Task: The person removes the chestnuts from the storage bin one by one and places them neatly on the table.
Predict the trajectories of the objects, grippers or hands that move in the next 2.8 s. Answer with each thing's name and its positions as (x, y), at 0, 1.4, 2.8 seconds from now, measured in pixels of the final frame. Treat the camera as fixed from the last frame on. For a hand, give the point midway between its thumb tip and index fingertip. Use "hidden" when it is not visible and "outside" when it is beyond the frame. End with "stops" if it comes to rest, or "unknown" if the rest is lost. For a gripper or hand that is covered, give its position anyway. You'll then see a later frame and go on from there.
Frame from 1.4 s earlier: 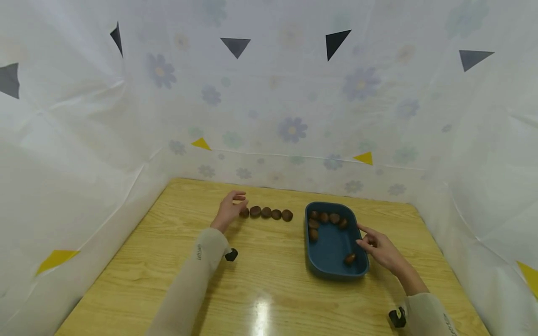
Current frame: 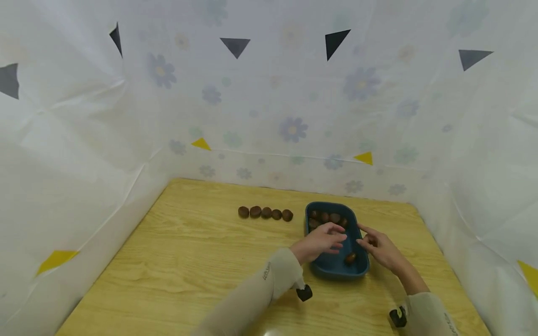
brown chestnut: (351, 259) (352, 262) (344, 246)
left hand: (348, 233) (362, 259) (352, 242)

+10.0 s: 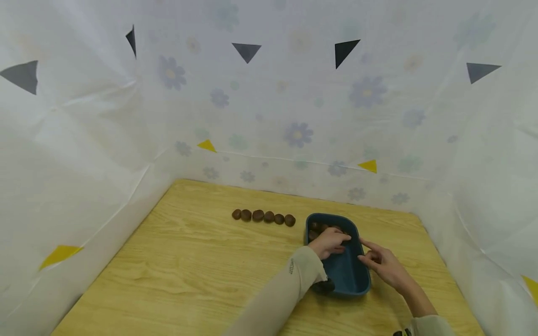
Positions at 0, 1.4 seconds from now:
left hand: (352, 235) (355, 246)

